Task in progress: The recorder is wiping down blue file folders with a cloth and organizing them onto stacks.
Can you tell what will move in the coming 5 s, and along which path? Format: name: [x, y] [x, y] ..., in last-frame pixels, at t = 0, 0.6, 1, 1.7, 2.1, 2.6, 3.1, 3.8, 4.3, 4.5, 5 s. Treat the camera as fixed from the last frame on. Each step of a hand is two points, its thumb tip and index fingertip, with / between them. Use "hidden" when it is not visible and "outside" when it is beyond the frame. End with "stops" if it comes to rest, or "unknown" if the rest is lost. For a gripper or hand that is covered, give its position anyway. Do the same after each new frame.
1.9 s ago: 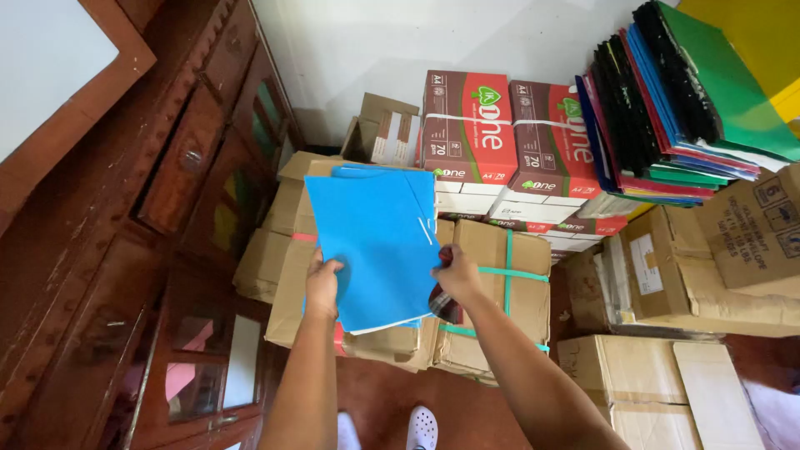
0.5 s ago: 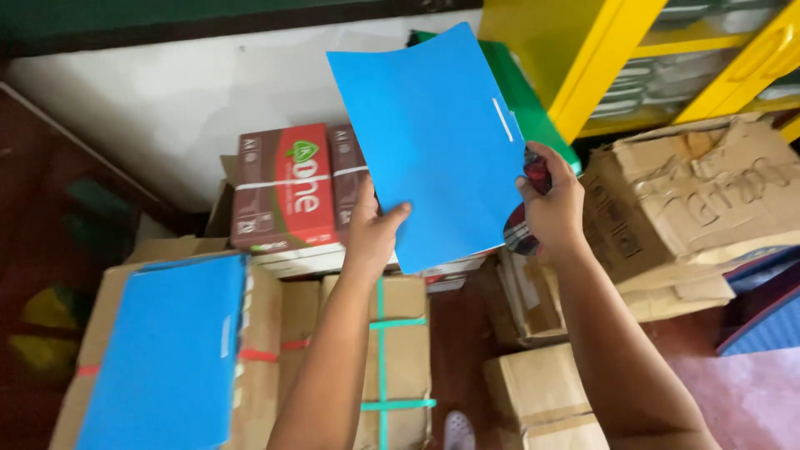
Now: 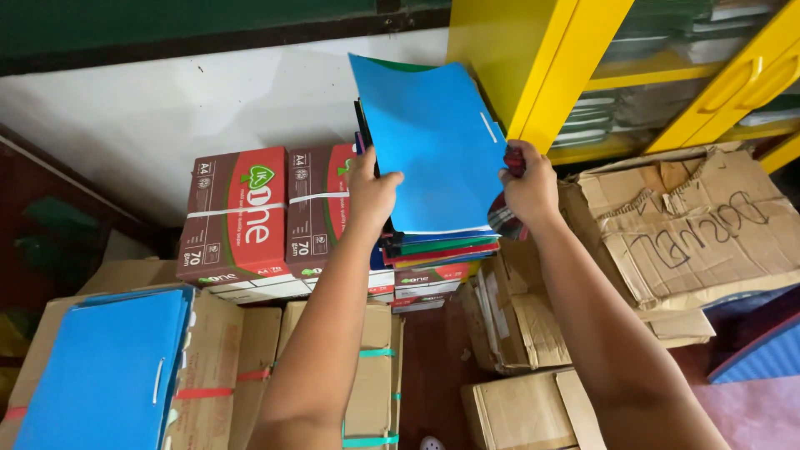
red plaid cloth: [509, 200] [511, 163] [399, 227] [147, 439] outside outside [125, 362] [66, 335] [159, 331] [144, 410] [128, 383]
left hand: [400, 172]/[373, 146] [409, 166]/[378, 129] [329, 237]/[304, 199] [92, 433]/[56, 397] outside/[1, 428] [71, 432]/[69, 398] [40, 426]/[34, 393] [32, 417]/[15, 389] [60, 415]/[57, 384] [65, 411]/[60, 383] [44, 418]/[43, 394]
right hand: [498, 173]/[509, 145] [508, 172]/[505, 142] [407, 261]/[381, 213] [166, 449]/[113, 402] outside/[44, 444] outside/[60, 431] [116, 354]/[132, 320] [67, 345]/[65, 326] [140, 314]/[147, 286] [142, 403]/[138, 368] [114, 389]/[125, 353]

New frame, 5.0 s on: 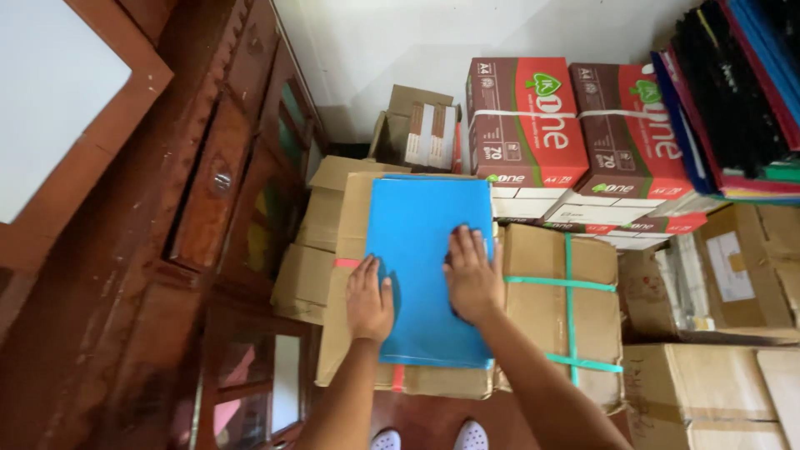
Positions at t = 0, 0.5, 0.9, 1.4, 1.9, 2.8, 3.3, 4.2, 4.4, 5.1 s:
red plaid cloth: [458, 265] [423, 289] [379, 320] [438, 322] [432, 344] [428, 365] [435, 342] [440, 346] stops
left hand: [388, 281]/[380, 260] [365, 287]/[368, 270] [371, 306]/[368, 291] [406, 317]/[379, 307] [380, 289]/[384, 283] [401, 286]/[408, 285] [392, 308]/[373, 291] [395, 299]/[371, 294] [391, 298]/[371, 292] [407, 311]/[383, 289]
right hand: [446, 268]/[453, 237] [417, 292]/[417, 261] [373, 341]/[370, 302] [407, 362]/[433, 299] [419, 304]/[433, 299] [407, 327]/[425, 293] [432, 302]/[445, 304] stops

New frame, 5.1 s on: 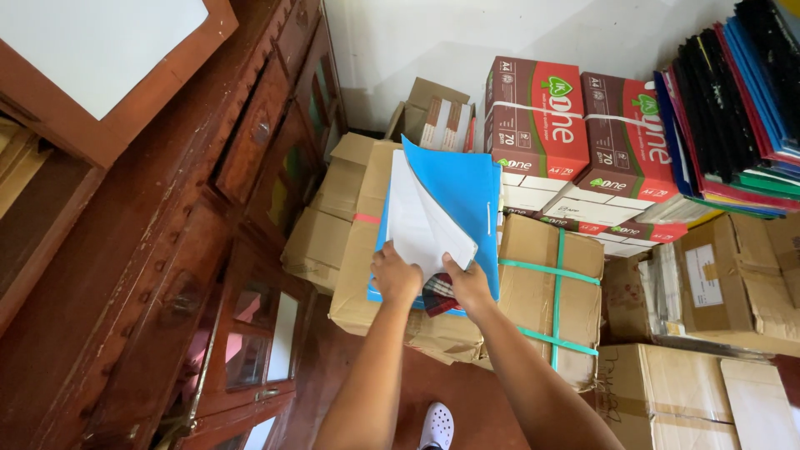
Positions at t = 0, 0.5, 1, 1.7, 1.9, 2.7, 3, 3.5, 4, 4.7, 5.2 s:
blue file folder: [440, 228] [443, 225] [439, 227] [444, 227] [447, 225] [440, 224] [441, 223] [434, 216] [423, 208] [415, 209] [416, 205]
red plaid cloth: [439, 294] [437, 296] [449, 283] [473, 288] [479, 286] [497, 297] [495, 302] [572, 303] [403, 229] [432, 170] [426, 204]
left hand: [411, 266]/[392, 245] [431, 262]/[417, 242] [449, 253]/[442, 236] [458, 254]/[452, 231] [464, 259]/[457, 224] [395, 249]/[394, 224] [440, 253]/[435, 220] [461, 263]/[445, 228] [394, 219]/[386, 201] [398, 226]/[384, 202] [387, 217]/[379, 202]
right hand: [439, 254]/[447, 264] [436, 263]/[454, 255] [450, 269]/[456, 275] [482, 261]/[482, 270] [487, 261]/[487, 267] [519, 283]/[521, 282] [505, 284]/[509, 288] [605, 301]/[607, 303] [411, 249]/[396, 232] [419, 177]/[426, 154] [408, 209]/[424, 188]

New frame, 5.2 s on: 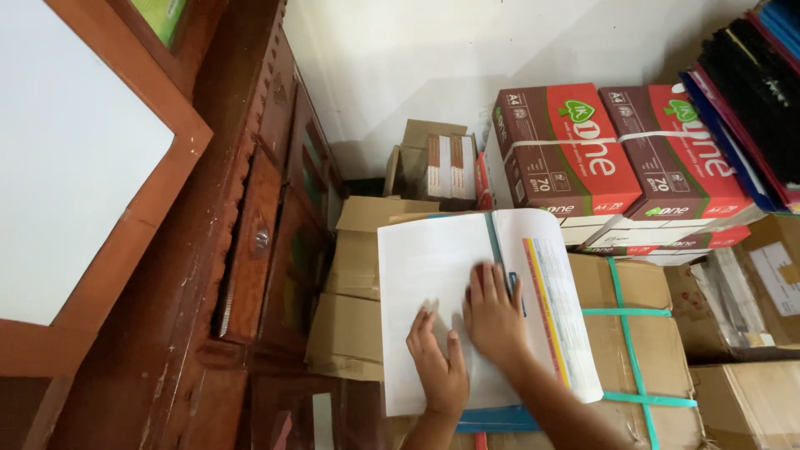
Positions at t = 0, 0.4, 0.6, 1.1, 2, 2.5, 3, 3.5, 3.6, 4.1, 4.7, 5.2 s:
blue file folder: [488, 310] [497, 306] [497, 311] [510, 317] [517, 324] [524, 311] [571, 342] [505, 328] [500, 325] [489, 324] [598, 352] [642, 346]
red plaid cloth: [485, 290] [413, 258] [427, 329] [444, 380] [592, 417] [607, 408] [650, 434] [504, 419] [509, 435] [517, 424] [634, 444] [628, 381]
left hand: [454, 333]/[437, 312] [444, 340]/[423, 317] [438, 347]/[419, 326] [424, 360]/[432, 344] [594, 388]/[562, 333] [581, 395]/[556, 337] [577, 367]/[555, 334] [452, 341]/[434, 322] [446, 345]/[423, 320] [457, 347]/[439, 320] [535, 336]/[529, 292] [613, 289]/[628, 250]
right hand: [464, 300]/[477, 269] [422, 280]/[408, 266] [434, 349]/[420, 333] [463, 401]/[445, 376] [599, 381]/[608, 379] [613, 372]/[619, 393] [645, 385]/[650, 384] [497, 436]/[498, 417] [492, 449]/[489, 415] [537, 352]/[549, 329] [611, 348]/[607, 296] [646, 310]/[645, 290]

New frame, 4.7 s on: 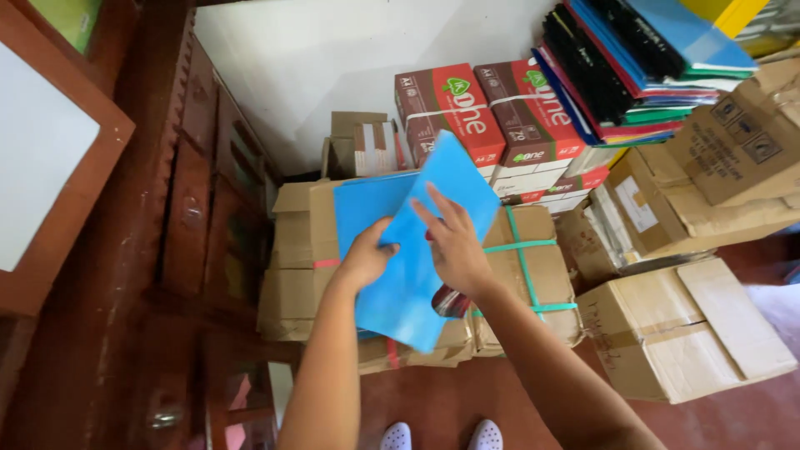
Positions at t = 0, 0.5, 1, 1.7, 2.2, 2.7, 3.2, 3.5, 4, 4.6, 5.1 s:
blue file folder: [425, 244] [465, 241] [512, 191] [573, 38] [661, 24] [645, 39] [642, 37] [658, 33] [662, 26] stops
red plaid cloth: [450, 297] [483, 278] [526, 231] [613, 147] [685, 112] [679, 94] [663, 124] [678, 119] [688, 118] [610, 203] [545, 251]
left hand: [400, 251]/[395, 221] [439, 203]/[439, 172] [474, 228]/[467, 231] [551, 85]/[527, 80] [645, 52]/[620, 36] [640, 49]/[609, 41] [658, 51]/[638, 38] [669, 53]/[644, 38] [659, 62]/[637, 26] [542, 140]/[514, 102] [451, 216]/[423, 182]
right hand: [436, 241]/[413, 200] [486, 223]/[486, 209] [552, 171]/[555, 166] [632, 76]/[660, 34] [707, 46]/[715, 26] [692, 41]/[691, 30] [664, 69]/[653, 57] [678, 65]/[674, 36] [692, 74]/[693, 24] [612, 156]/[609, 99] [537, 203]/[523, 145]

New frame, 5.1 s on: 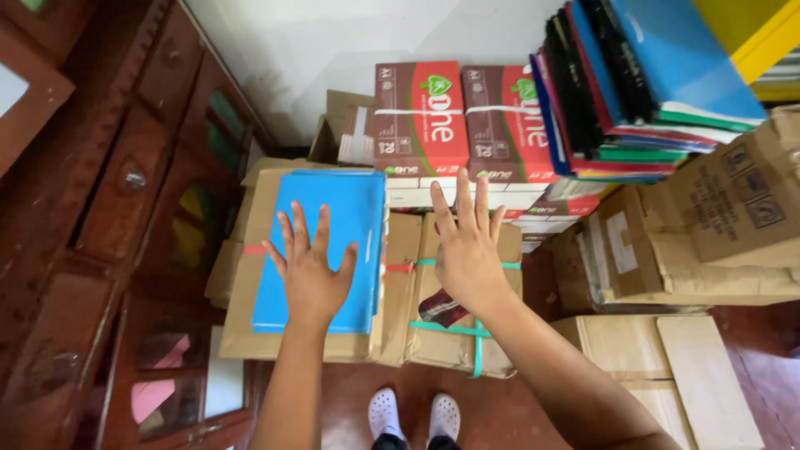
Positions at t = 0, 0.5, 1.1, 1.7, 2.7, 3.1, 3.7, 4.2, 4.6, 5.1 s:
red plaid cloth: [442, 306] [345, 295] [355, 214] [370, 211] [328, 283] [299, 310] [351, 288] [321, 246] [358, 287] [383, 315]
left hand: [353, 249]/[325, 208] [331, 283]/[318, 254] [295, 255]/[283, 237] [312, 256]/[299, 237] [294, 257]/[286, 236] [300, 266]/[293, 241] [326, 275]/[318, 251] [303, 267]/[289, 252] [321, 272]/[310, 259] [341, 293]/[318, 271]
right hand: [450, 249]/[436, 184] [330, 283]/[342, 249] [349, 197]/[363, 168] [355, 191]/[366, 167] [320, 281]/[323, 252] [291, 309]/[293, 277] [341, 304]/[353, 272] [345, 241]/[338, 218] [360, 293]/[348, 271] [388, 270]/[388, 261]

